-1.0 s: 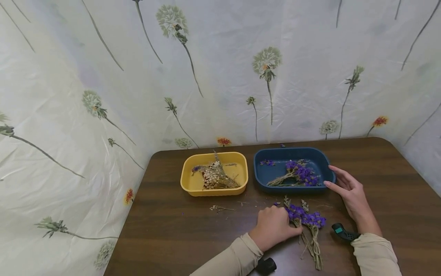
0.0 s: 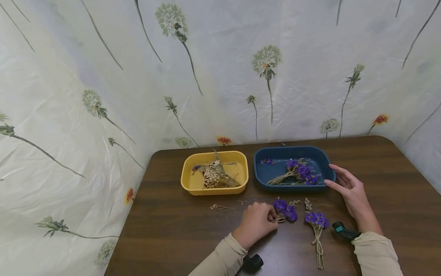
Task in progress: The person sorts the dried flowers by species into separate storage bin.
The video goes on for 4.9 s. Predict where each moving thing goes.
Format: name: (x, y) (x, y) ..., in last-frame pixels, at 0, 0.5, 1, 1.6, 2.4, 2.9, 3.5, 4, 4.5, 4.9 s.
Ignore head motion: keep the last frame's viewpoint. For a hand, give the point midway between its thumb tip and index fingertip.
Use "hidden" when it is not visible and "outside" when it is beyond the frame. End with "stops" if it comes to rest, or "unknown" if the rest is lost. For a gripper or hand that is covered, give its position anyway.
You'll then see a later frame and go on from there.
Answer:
purple dried flower bunch: (282, 212) (279, 213) (279, 207) (277, 179) (284, 160) (289, 160) (291, 164) stops
left hand: (282, 218) (277, 216) (278, 210) (275, 186) (282, 166) (287, 164) (288, 168) (290, 168) (290, 165) (297, 173)

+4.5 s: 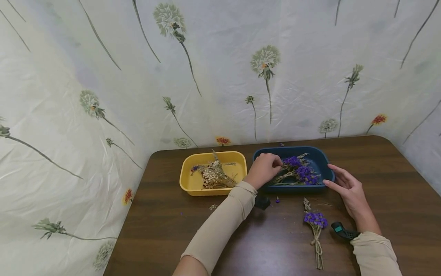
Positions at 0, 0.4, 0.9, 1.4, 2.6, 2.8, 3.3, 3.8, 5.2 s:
purple dried flower bunch: (316, 225) (316, 225) (316, 225) (316, 225) (292, 221) (293, 221) (290, 207) (284, 175) (284, 158)
left hand: (289, 165) (296, 173) (316, 209) (317, 231) (290, 218) (290, 218) (287, 206) (281, 176) (285, 160)

